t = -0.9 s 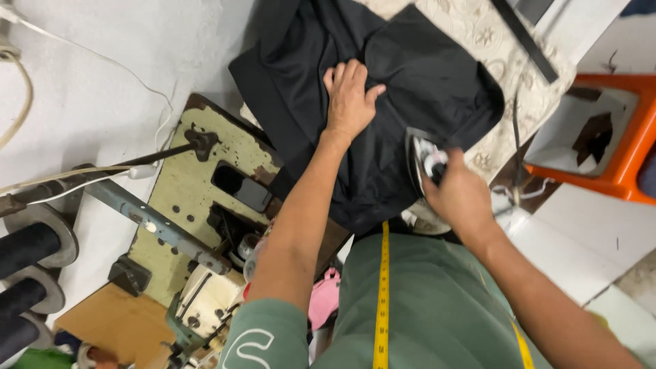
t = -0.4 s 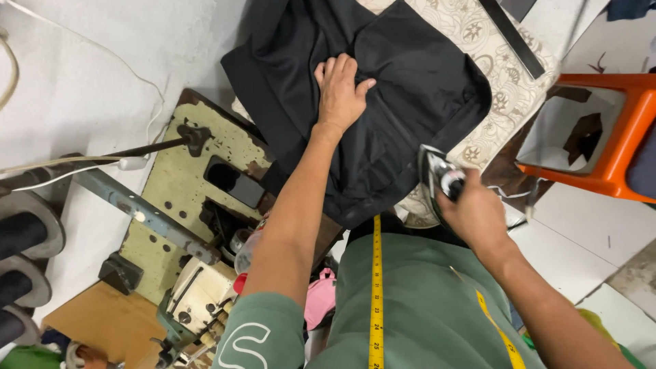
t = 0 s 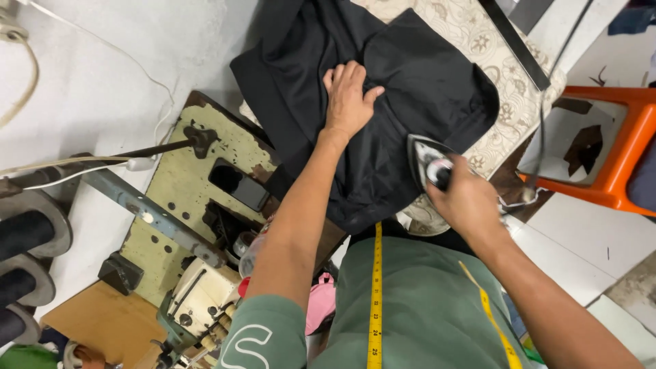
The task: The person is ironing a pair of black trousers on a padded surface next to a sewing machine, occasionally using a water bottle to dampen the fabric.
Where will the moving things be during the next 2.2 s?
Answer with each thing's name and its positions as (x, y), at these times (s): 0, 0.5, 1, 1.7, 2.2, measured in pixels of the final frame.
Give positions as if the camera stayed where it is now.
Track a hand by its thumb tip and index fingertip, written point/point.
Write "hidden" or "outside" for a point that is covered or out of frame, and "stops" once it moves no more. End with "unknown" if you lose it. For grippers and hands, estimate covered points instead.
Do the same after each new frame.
clothes iron: (438, 172) (409, 133) (446, 182) (457, 190) outside
left hand: (381, 84)/(365, 78) (378, 84)/(362, 83) (378, 81)/(364, 79) (384, 123)/(367, 103) (443, 158)/(437, 144)
right hand: (431, 184)/(452, 160) (397, 143)/(424, 126) (434, 186)/(459, 171) (452, 203)/(475, 181) outside

